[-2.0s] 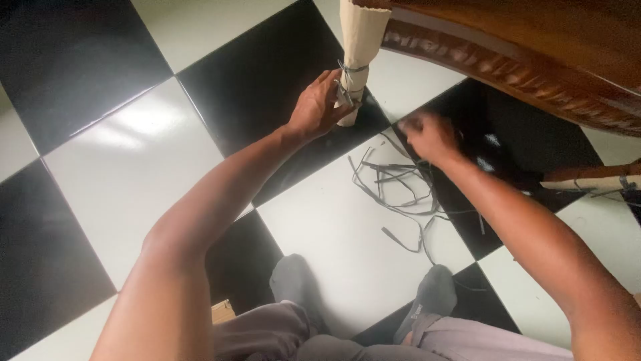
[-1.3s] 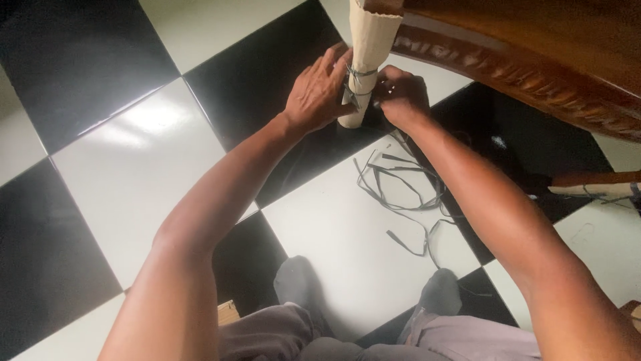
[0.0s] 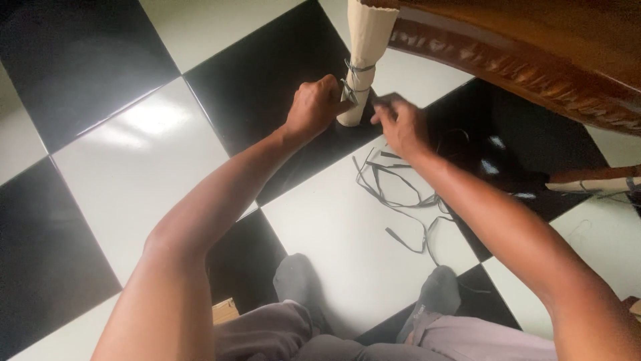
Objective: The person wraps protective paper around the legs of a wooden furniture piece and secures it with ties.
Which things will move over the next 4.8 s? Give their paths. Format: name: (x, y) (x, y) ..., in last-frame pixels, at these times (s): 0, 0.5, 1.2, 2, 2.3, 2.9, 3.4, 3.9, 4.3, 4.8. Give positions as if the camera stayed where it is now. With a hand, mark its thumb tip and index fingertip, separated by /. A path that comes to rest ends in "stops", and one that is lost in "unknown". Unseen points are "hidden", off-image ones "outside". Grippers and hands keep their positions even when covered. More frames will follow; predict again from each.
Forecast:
dark plastic tie strip: (369, 94) (358, 111) (351, 123) (343, 127) (343, 127) (350, 109) (350, 102) (357, 98) stops
left hand: (352, 103)/(332, 99) (343, 105)/(337, 106) (337, 107)/(337, 112) (337, 122)/(337, 127) (333, 117)/(334, 117) (332, 129)/(335, 117) (322, 125)/(324, 122) (346, 130)/(342, 109) (357, 141)/(344, 106) (343, 139)/(340, 122)
right hand: (377, 106)/(376, 110) (361, 125)/(359, 126) (348, 141)/(345, 142) (340, 143)/(341, 153) (340, 154)/(343, 159) (328, 138)/(327, 135) (308, 108)/(312, 112) (298, 86)/(320, 72) (300, 85)/(320, 63) (291, 103)/(303, 70)

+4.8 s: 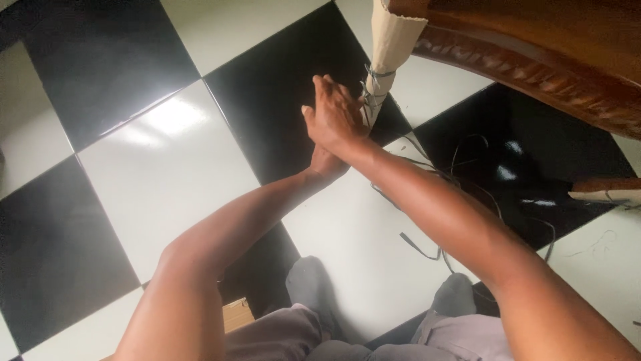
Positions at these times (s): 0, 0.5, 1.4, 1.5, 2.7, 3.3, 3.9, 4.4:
left hand: (358, 145)/(355, 128) (358, 143)/(355, 124) (356, 136)/(357, 136) (357, 135)/(356, 137) (354, 129)/(355, 127) (353, 127)/(358, 129) (334, 109)/(341, 111) (351, 113)/(350, 118)
right hand: (306, 108)/(319, 75) (300, 111)/(308, 75) (376, 86)/(368, 83) (377, 87)/(361, 72) (394, 109)/(399, 115) (390, 114)/(393, 118) (389, 119)/(392, 123) (387, 124)/(391, 131)

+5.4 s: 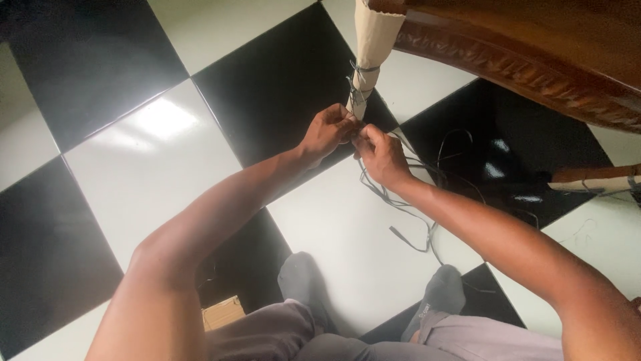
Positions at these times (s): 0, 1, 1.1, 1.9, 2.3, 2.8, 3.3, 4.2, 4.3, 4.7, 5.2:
left hand: (356, 118)/(355, 123) (354, 126)/(351, 130) (355, 127)/(353, 130) (358, 128)/(355, 131) (352, 131)/(352, 130) (346, 129)/(347, 124) (347, 124)/(349, 123) (342, 122)/(344, 120) (343, 121)/(344, 120) (337, 95)/(346, 108) (346, 107)/(349, 114)
right hand: (354, 137)/(358, 144) (355, 138)/(359, 147) (353, 138)/(358, 149) (357, 114)/(359, 118) (355, 112)/(361, 116) (360, 116)/(357, 114) (357, 121)/(356, 119) (357, 125)/(356, 124) (355, 125)/(356, 124) (355, 121)/(357, 120) (356, 118)/(357, 121)

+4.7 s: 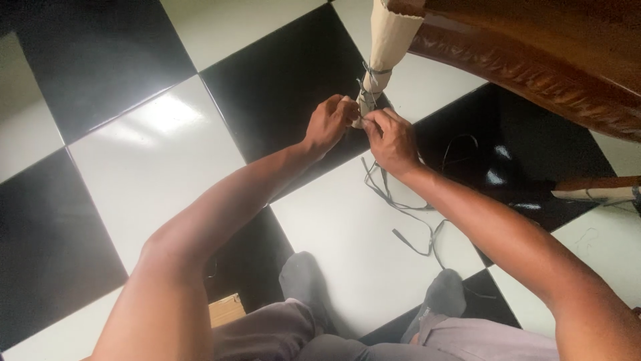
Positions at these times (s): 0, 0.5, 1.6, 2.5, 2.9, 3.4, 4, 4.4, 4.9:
left hand: (348, 96)/(356, 109) (357, 108)/(359, 115) (358, 110)/(358, 116) (359, 122)/(358, 117) (357, 118)/(354, 118) (347, 96)/(344, 99) (352, 89)/(348, 88) (348, 87)/(346, 88) (351, 100)/(352, 102)
right hand: (365, 122)/(367, 121) (366, 120)/(366, 123) (365, 118)/(367, 117) (366, 123)/(366, 122) (371, 125)/(376, 123) (392, 115)/(396, 115) (383, 122)/(389, 122) (378, 123)/(384, 125) (384, 123)/(378, 111)

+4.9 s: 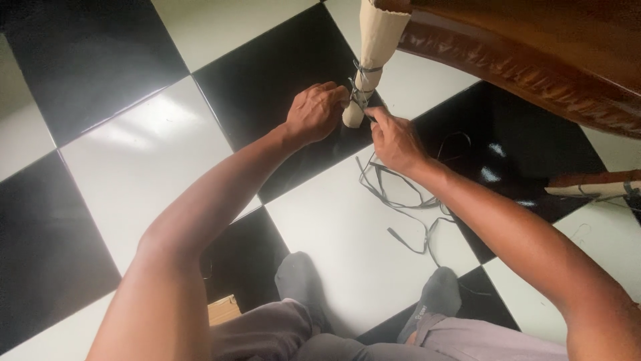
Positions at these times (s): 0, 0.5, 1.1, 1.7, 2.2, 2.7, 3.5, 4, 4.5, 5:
left hand: (341, 101)/(343, 103) (341, 112)/(339, 118) (347, 80)/(349, 89) (332, 105)/(336, 104) (354, 118)/(354, 123) (353, 124)/(353, 122) (350, 124)/(351, 120) (339, 103)/(343, 108) stops
right hand: (375, 124)/(368, 112) (376, 118)/(370, 110) (374, 121)/(371, 120) (368, 126)/(369, 128) (348, 137)/(353, 145) (356, 111)/(360, 116) (360, 113)/(358, 110) (355, 113)/(357, 110) (357, 111)/(359, 108) (356, 107)/(361, 107)

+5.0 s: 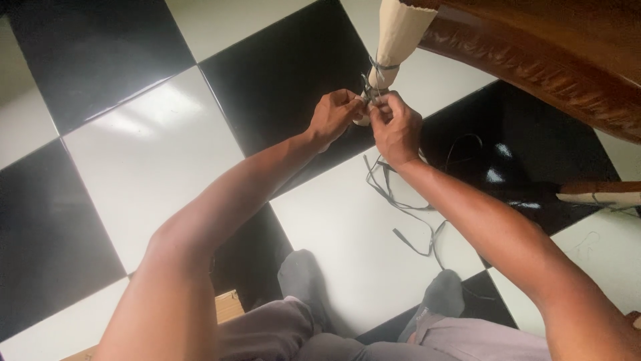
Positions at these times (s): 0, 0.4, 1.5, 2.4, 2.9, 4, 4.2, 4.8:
left hand: (359, 100)/(362, 106) (358, 100)/(360, 108) (361, 109)/(361, 104) (366, 103)/(364, 98) (368, 105)/(364, 101) (362, 105)/(359, 102) (358, 105)/(356, 104) (367, 143)/(357, 152)
right hand: (371, 107)/(376, 106) (371, 111)/(367, 105) (373, 108)/(372, 106) (380, 111)/(389, 106) (378, 115)/(384, 119) (377, 120)/(383, 125) (378, 126)/(384, 132) (408, 170)/(406, 169)

